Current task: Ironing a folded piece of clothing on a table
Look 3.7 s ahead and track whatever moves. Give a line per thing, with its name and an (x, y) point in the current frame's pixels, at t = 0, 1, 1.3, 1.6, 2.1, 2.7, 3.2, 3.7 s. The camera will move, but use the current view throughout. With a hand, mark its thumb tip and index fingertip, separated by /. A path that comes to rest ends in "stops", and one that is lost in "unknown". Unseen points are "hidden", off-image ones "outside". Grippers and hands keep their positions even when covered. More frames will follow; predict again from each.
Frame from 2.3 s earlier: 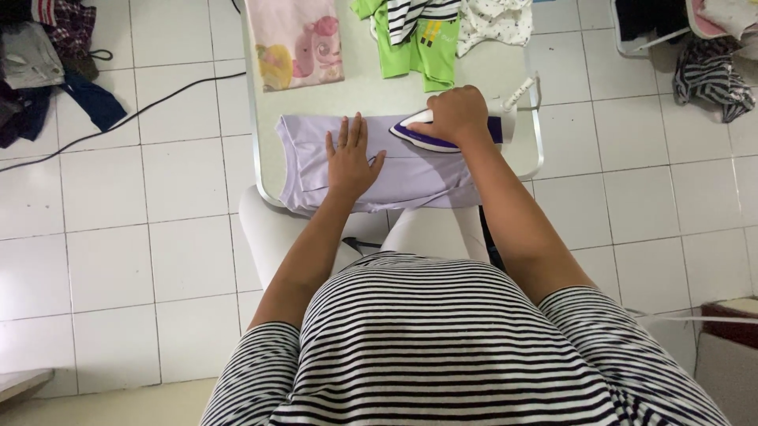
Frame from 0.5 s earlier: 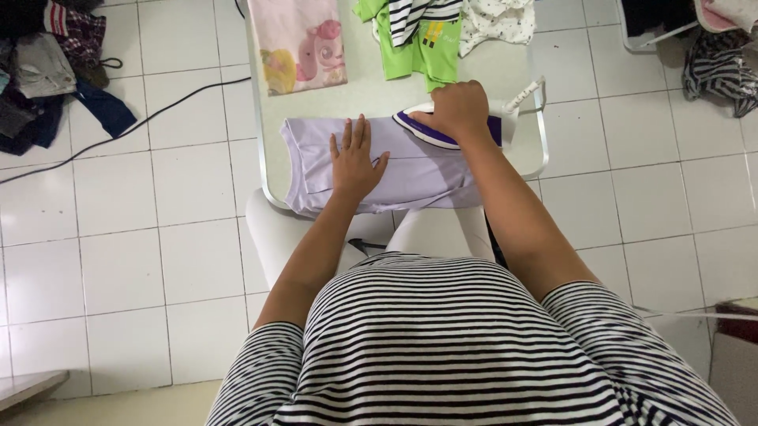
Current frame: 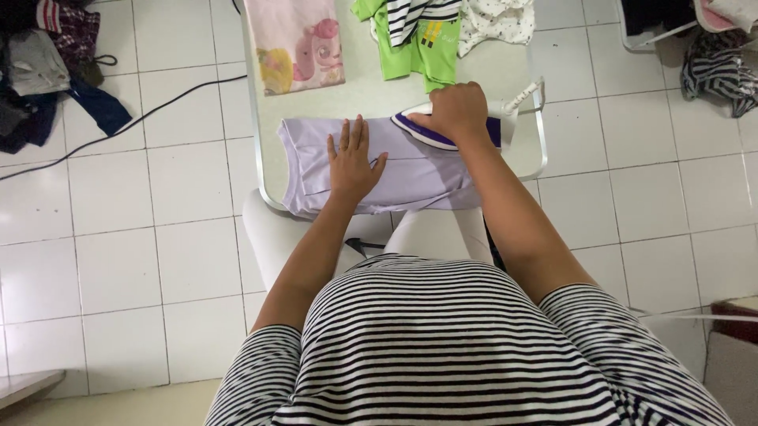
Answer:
right hand: (410, 117)/(438, 108) (410, 115)/(440, 108) (409, 123)/(438, 112) (410, 116)/(438, 107) (411, 126)/(438, 113) (407, 132)/(445, 120) (410, 136)/(446, 120) (407, 116)/(447, 111)

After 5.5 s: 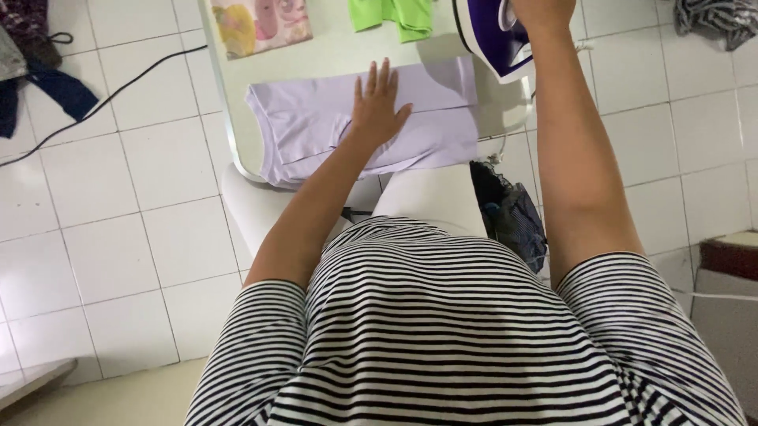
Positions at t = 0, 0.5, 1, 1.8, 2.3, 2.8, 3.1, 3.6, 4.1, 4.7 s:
purple and white iron: hidden hidden (349, 57) (358, 87) (359, 79) (365, 81) (362, 75) (364, 73) stops
left hand: (411, 105)/(395, 69) (417, 111)/(404, 77) (286, 107)/(265, 83) (296, 118)/(278, 89) stops

